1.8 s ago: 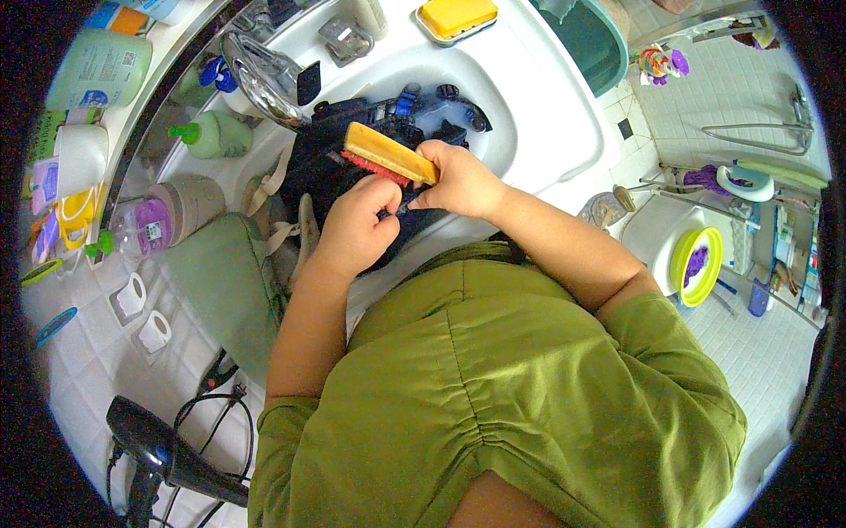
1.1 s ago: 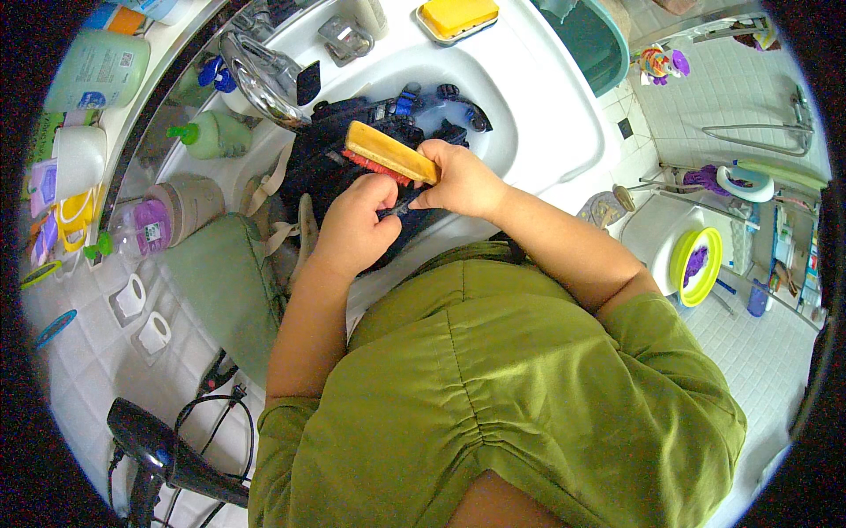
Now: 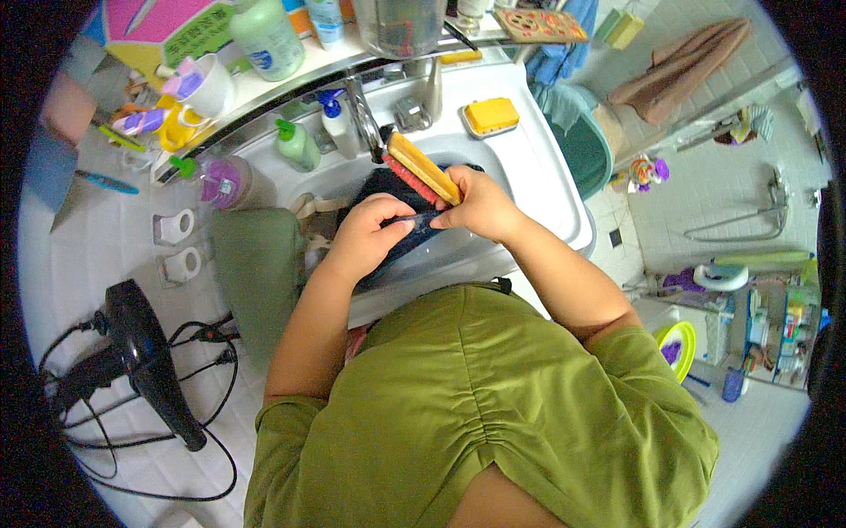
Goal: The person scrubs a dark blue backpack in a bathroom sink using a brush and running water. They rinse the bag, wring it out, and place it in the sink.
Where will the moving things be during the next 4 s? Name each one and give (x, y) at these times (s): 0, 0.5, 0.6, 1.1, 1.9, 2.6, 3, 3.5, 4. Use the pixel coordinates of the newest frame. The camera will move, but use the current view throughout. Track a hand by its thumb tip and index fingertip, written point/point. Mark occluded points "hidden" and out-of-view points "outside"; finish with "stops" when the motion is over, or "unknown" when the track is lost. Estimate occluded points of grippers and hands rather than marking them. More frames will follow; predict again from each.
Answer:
dark blue backpack: (410, 218) (423, 232) (429, 234) (427, 234) (420, 240) (415, 238) (411, 242) stops
wooden scrub brush with red bristles: (423, 172) (427, 164) (428, 165) (430, 172) (429, 176) (418, 175) (414, 178) (407, 180) (405, 182)
left hand: (406, 228)/(408, 219) (423, 216)/(423, 209) (422, 219)/(426, 211) (423, 221)/(428, 214) (415, 234)/(421, 221) (410, 237)/(415, 206) (405, 240)/(410, 209) (399, 241)/(404, 210) (398, 240)/(405, 211)
right hand: (435, 226)/(442, 203) (444, 219)/(445, 194) (448, 221)/(448, 195) (449, 225)/(447, 199) (442, 228)/(443, 203) (432, 229)/(432, 203) (429, 230)/(429, 205) (426, 232)/(424, 207) (425, 232)/(421, 209)

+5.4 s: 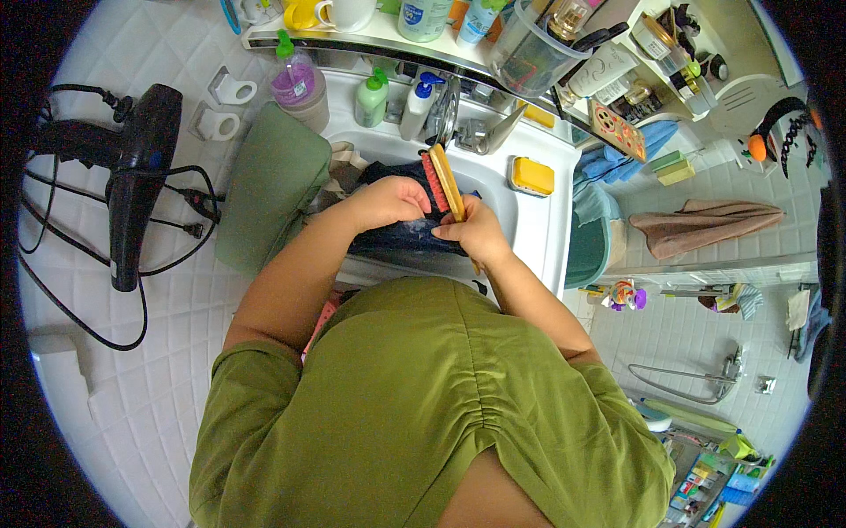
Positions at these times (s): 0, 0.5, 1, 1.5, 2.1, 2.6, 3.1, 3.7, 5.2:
dark blue backpack: (412, 230) (412, 225) (413, 229) (416, 228) (422, 218) (429, 215) (424, 224) (418, 224) (442, 199)
wooden scrub brush with red bristles: (443, 183) (444, 184) (442, 184) (446, 181) (457, 184) (470, 216) (465, 215) (465, 207) (440, 220)
left hand: (415, 218)/(424, 212) (418, 217)/(424, 211) (415, 220)/(425, 212) (415, 222)/(426, 211) (413, 219)/(420, 208) (428, 202)/(420, 199) (426, 202)/(416, 199) (421, 190)/(417, 192) (419, 192)/(422, 196)
right hand: (435, 233)/(443, 214) (435, 234)/(444, 214) (435, 234)/(444, 214) (437, 231)/(444, 210) (443, 229)/(452, 213) (461, 244)/(473, 239) (462, 237)/(475, 236) (462, 230)/(474, 225) (441, 239)/(450, 218)

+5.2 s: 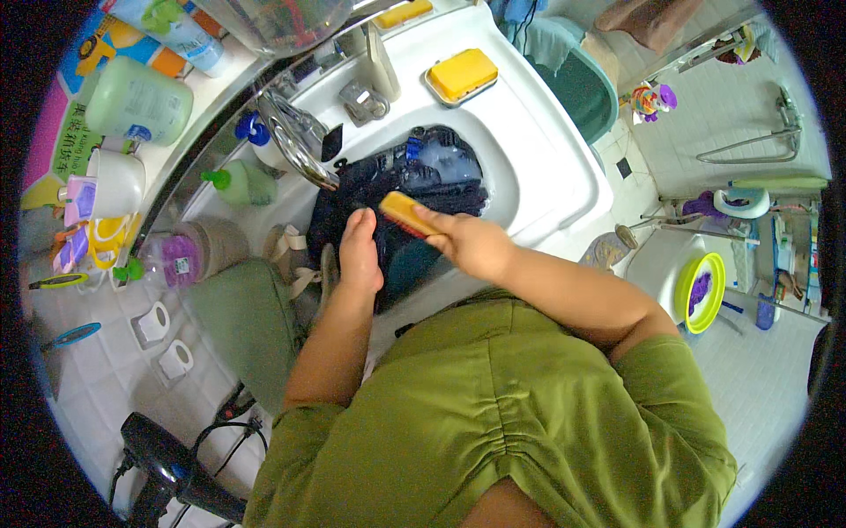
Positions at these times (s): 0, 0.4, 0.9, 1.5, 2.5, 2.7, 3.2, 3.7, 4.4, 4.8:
dark blue backpack: (397, 191) (394, 216) (396, 191) (401, 193) (393, 202) (394, 215) (377, 225) (368, 225) (368, 228) (343, 246)
wooden scrub brush with red bristles: (414, 218) (426, 209) (405, 220) (409, 225) (419, 233) (449, 230) (444, 193) (445, 177) (408, 208) (432, 189)
left hand: (370, 211)/(376, 208) (368, 214)/(374, 208) (375, 223)/(382, 214) (397, 241)/(391, 237) (396, 249)/(388, 245) (379, 249)/(375, 246) (308, 260)/(315, 251) (297, 235)/(294, 238) (368, 225)/(350, 209) (319, 270)/(293, 258)
right hand: (432, 236)/(421, 206) (440, 229)/(431, 201) (437, 231)/(424, 202) (438, 237)/(423, 211) (448, 250)/(434, 225) (461, 240)/(454, 221) (463, 205)/(457, 184) (449, 184)/(444, 175) (418, 219)/(410, 202) (435, 201)/(424, 184)

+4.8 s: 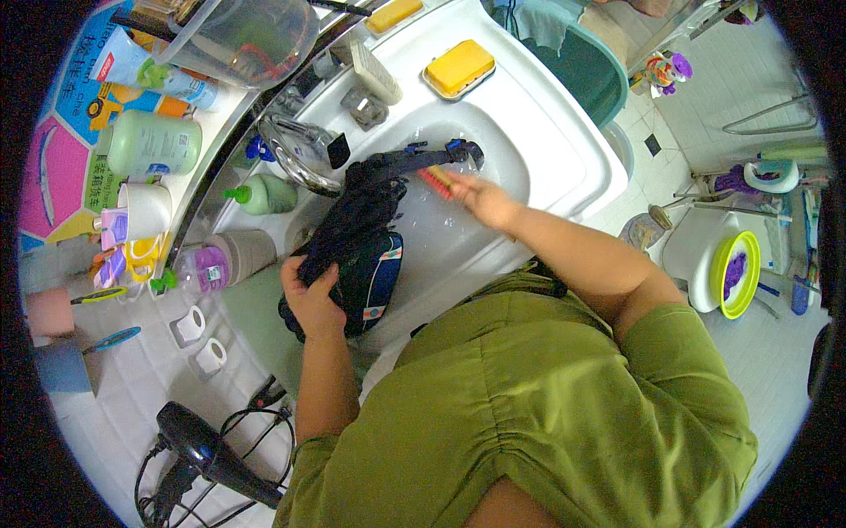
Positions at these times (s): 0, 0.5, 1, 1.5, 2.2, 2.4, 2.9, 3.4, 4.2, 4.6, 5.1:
dark blue backpack: (357, 244) (371, 247) (355, 264) (397, 248) (404, 253) (410, 261) (402, 270) (385, 229) (392, 245) (394, 235) (387, 251)
wooden scrub brush with red bristles: (442, 182) (441, 150) (409, 168) (452, 179) (410, 203) (394, 228) (375, 243) (374, 282) (452, 160) (459, 162) (414, 218)
left hand: (336, 268)/(312, 258) (339, 301)/(293, 285) (301, 304)/(278, 285) (354, 225)/(330, 222) (312, 246)/(329, 245) (319, 262)/(329, 251) (322, 280)/(328, 264) (302, 257)/(323, 242) (317, 257)/(327, 255) (325, 241)/(331, 246) (420, 283)/(374, 259)
right hand: (444, 194)/(434, 178) (427, 171)/(430, 148) (432, 205)/(419, 184) (480, 205)/(446, 173) (423, 223)/(401, 199) (404, 237)/(382, 218) (399, 239)/(378, 220) (410, 281)/(377, 259) (464, 145)/(453, 169) (469, 157)/(452, 171) (427, 227)/(409, 207)

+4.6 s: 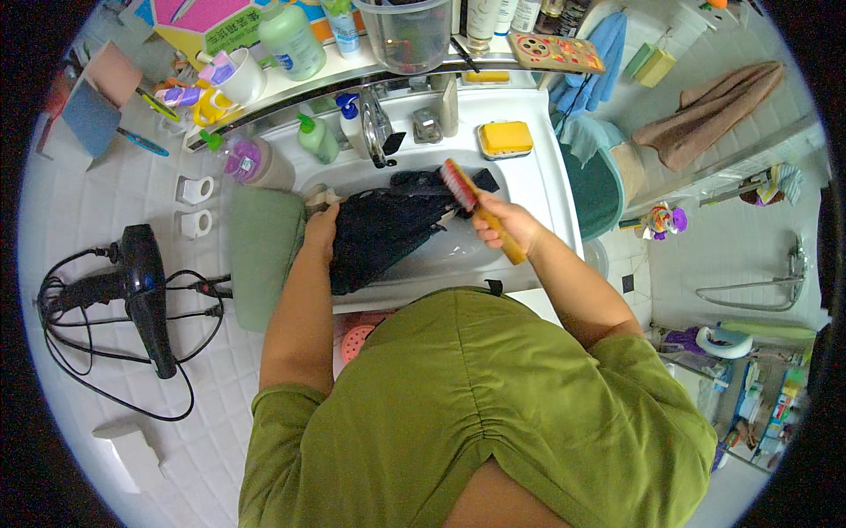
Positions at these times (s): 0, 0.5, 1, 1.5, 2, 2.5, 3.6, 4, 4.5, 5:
dark blue backpack: (391, 227) (383, 231) (412, 209) (439, 212) (423, 202) (386, 199) (386, 199) (386, 199) (386, 199) (406, 213)
wooden scrub brush with red bristles: (471, 198) (408, 229) (427, 229) (426, 222) (425, 213) (416, 193) (422, 190) (419, 191) (420, 192) (427, 210)
left hand: (336, 202)/(333, 211) (390, 272)/(366, 235) (391, 244)/(380, 222) (397, 254)/(390, 245) (390, 239)/(385, 233) (402, 214)/(410, 224) (398, 208)/(405, 216) (395, 209)/(403, 214) (401, 213)/(406, 218) (409, 244)/(399, 210)
right hand: (480, 197)/(462, 202) (414, 240)/(409, 219) (432, 245)/(434, 220) (441, 260)/(444, 255) (423, 240)/(423, 222) (413, 228)/(420, 198) (409, 215)/(418, 204) (407, 212)/(414, 206) (412, 219)/(418, 205) (439, 225)/(437, 202)

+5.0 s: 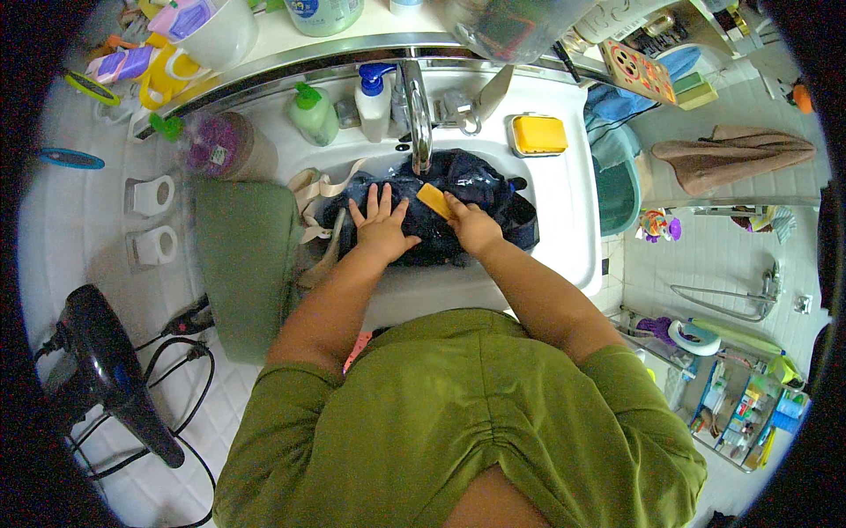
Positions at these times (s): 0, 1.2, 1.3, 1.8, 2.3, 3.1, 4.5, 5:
wooden scrub brush with red bristles: (438, 203) (441, 202) (440, 202) (426, 193) (434, 207) (400, 190) (402, 242) (159, 230)
chrome faucet lever: (430, 139) (422, 125) (423, 123) (412, 96) stops
left hand: (416, 242)/(404, 200) (417, 169)/(412, 140) (426, 161)/(426, 127) (396, 168)/(408, 169) (411, 192)/(415, 186) (422, 216)/(423, 207) (375, 284)/(374, 267) (180, 277)/(162, 257)
right hand: (451, 221)/(449, 195) (458, 222)/(456, 193) (452, 223)/(451, 194) (424, 197)/(417, 199) (442, 216)/(437, 217) (398, 200)/(398, 196) (511, 226)/(507, 222) (512, 229)/(508, 225)

